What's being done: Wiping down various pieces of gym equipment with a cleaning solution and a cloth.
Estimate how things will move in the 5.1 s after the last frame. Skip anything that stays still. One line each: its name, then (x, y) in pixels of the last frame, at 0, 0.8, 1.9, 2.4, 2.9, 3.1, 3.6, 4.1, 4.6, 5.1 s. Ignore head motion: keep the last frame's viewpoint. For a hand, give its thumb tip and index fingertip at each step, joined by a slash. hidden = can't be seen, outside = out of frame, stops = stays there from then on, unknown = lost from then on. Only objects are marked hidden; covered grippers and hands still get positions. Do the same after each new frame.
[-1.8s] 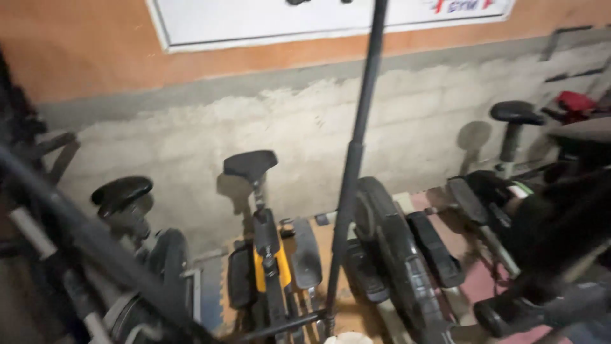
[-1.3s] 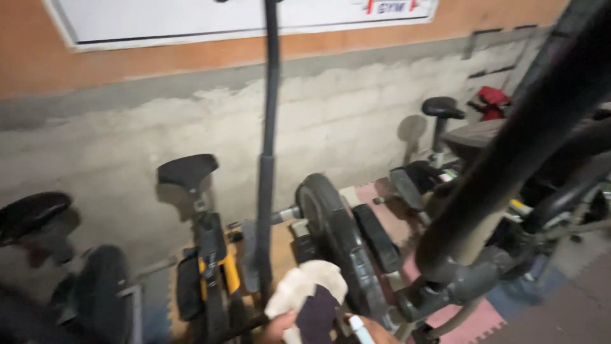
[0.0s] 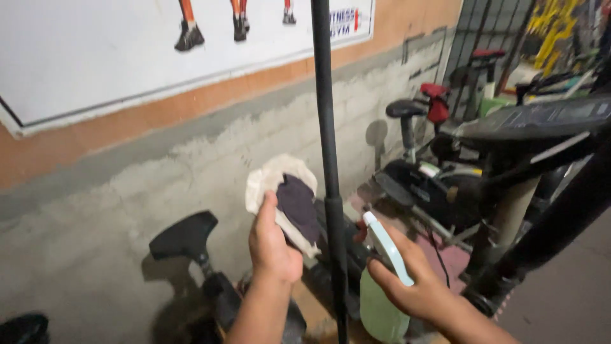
purple and white cleaning cloth: (289, 203) (310, 145) (322, 66) (329, 145) (308, 171) (316, 109) (326, 149) (322, 186) (334, 281) (339, 256)
green spray bottle with pale blue trigger head: (385, 285) (395, 245) hidden hidden (385, 241) (400, 251) (407, 285) (404, 324) outside outside
left hand: (268, 196)/(289, 187) (293, 143)/(318, 131) (325, 61)/(301, 64) (332, 146)/(309, 135) (337, 191)/(326, 158) (326, 124)/(294, 102) (323, 139)/(323, 146) (334, 193)/(309, 185) (346, 286)/(323, 274) (310, 229)/(330, 235)
right hand: (376, 266)/(363, 223) (384, 242)/(378, 189) unknown

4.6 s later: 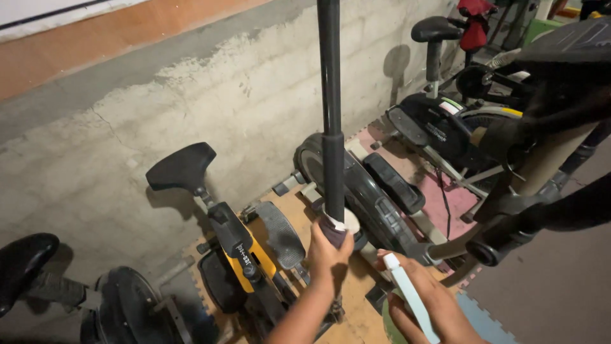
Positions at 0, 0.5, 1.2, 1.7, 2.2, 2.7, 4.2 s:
purple and white cleaning cloth: (337, 227) (345, 201) (329, 217) (337, 212) (343, 193) (350, 206) (254, 220)
green spray bottle with pale blue trigger head: (406, 304) (406, 314) (400, 327) (414, 334) outside outside (432, 323)
left hand: (350, 234)/(326, 219) (313, 169)/(336, 178) (308, 208)/(329, 199) (369, 237)/(372, 214) (368, 217)/(384, 202) (365, 214)/(330, 193) (208, 220)/(234, 197)
right hand: (398, 307)/(381, 258) (397, 313)/(382, 270) (390, 331)/(379, 283) (405, 339)/(390, 288) outside/(393, 311) outside/(403, 316) (419, 322)/(398, 268)

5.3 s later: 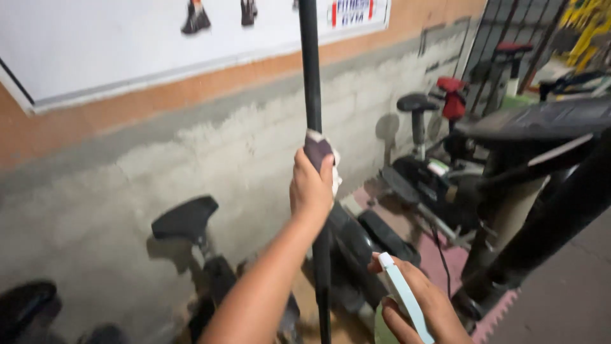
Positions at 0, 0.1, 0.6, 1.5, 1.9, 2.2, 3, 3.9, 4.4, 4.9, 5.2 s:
purple and white cleaning cloth: (322, 156) (320, 143) outside (329, 20) (332, 132) (331, 147) (328, 99) (308, 196) (330, 244) (333, 235) (333, 198)
green spray bottle with pale blue trigger head: (398, 308) (400, 281) (400, 193) (407, 211) (394, 232) (417, 242) (430, 323) outside outside outside outside
left hand: (330, 161)/(305, 150) (329, 149)/(304, 138) outside (337, 23)/(312, 25) (333, 126)/(334, 131) (336, 143)/(321, 139) (330, 81)/(329, 92) (300, 184)/(315, 192) (344, 247)/(317, 234) (347, 237)/(315, 219) (340, 194)/(330, 185)
right hand: (392, 312)/(377, 260) (396, 293)/(380, 244) (398, 175)/(382, 186) (395, 190)/(384, 207) (391, 213)/(377, 226) (402, 256)/(388, 219) (421, 304)/(391, 285) outside/(404, 308) outside/(393, 319) outside/(398, 319) outside/(395, 331)

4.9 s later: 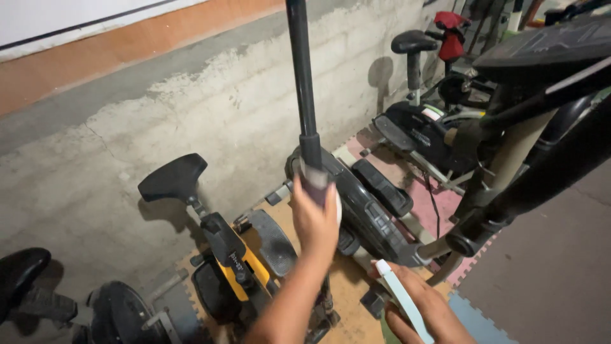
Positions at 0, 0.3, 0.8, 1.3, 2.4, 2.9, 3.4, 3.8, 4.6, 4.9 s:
purple and white cleaning cloth: (318, 187) (317, 148) (312, 171) (298, 188) (320, 270) (325, 288) (326, 293) (312, 207) (333, 220) (346, 246)
green spray bottle with pale blue trigger head: (401, 308) (405, 322) (417, 324) (435, 327) outside outside outside outside outside outside
left hand: (333, 189)/(299, 171) (324, 143)/(314, 134) (319, 169)/(302, 164) (309, 188)/(284, 186) (327, 267)/(313, 260) (335, 286)/(321, 275) (308, 285)/(316, 282) (311, 222)/(318, 215) (321, 221)/(318, 194) (316, 217)/(336, 232)
right hand: (390, 313)/(382, 267) (393, 327)/(379, 277) (407, 331)/(395, 283) (425, 329)/(394, 289) outside/(357, 318) outside/(368, 332) outside/(362, 325) outside/(364, 331) outside/(369, 335) outside/(365, 331)

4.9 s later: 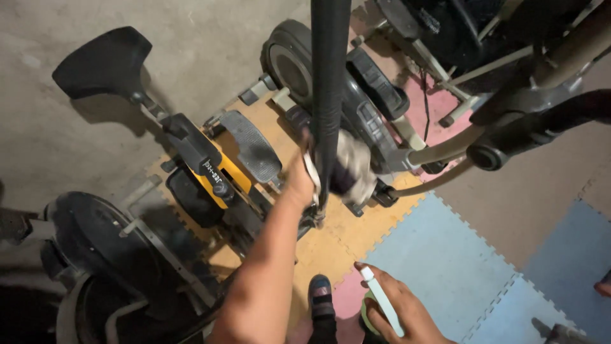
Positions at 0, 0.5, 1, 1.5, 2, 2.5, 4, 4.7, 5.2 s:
purple and white cleaning cloth: (339, 170) (317, 201) (312, 192) (247, 264) (207, 271) (208, 278) (272, 220) (257, 230) (227, 293)
green spray bottle with pale blue trigger head: (379, 304) (375, 302) (373, 310) (339, 289) (318, 306) (321, 301) (339, 296) (332, 303) (317, 316)
left hand: (301, 135)/(326, 153) (301, 196)/(313, 191) (300, 199)/(305, 199) (210, 277)/(232, 257) (201, 282)/(208, 271) (202, 286)/(197, 277) (288, 227)/(282, 213) (274, 244)/(264, 224) (230, 303)/(229, 299)
right hand: (373, 311)/(359, 268) (368, 310)/(354, 268) (368, 315)/(354, 276) (330, 292)/(319, 256) (312, 311)/(299, 283) (312, 303)/(303, 273) (334, 303)/(325, 271) (327, 312)/(316, 281) (311, 323)/(298, 299)

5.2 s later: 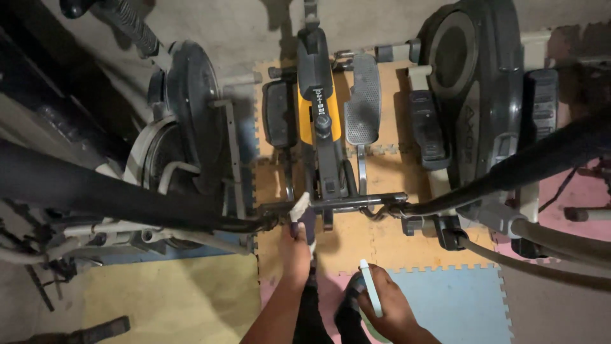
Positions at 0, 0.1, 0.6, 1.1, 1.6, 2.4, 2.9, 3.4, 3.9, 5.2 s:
purple and white cleaning cloth: (303, 218) (300, 203) (321, 194) (330, 186) (335, 171) (342, 186) (337, 153) (303, 198) (307, 182) (314, 185)
green spray bottle with pale blue trigger head: (371, 294) (369, 289) (366, 274) (366, 269) (367, 260) (369, 254) (371, 263) (341, 260) (341, 268) (339, 274)
left hand: (301, 227)/(299, 224) (299, 216)/(294, 209) (323, 219)/(330, 197) (335, 211)/(339, 184) (353, 188)/(343, 165) (360, 213)/(363, 191) (335, 179)/(346, 159) (323, 224)/(315, 200) (301, 198)/(302, 194) (335, 208)/(324, 193)
right hand: (362, 296)/(362, 269) (360, 291)/(363, 261) (358, 272)/(364, 242) (359, 267)/(364, 238) (359, 263)/(363, 236) (361, 261)/(365, 231) (365, 264)/(364, 240) (337, 269)/(331, 238) (338, 275)/(333, 251) (335, 283)/(331, 261)

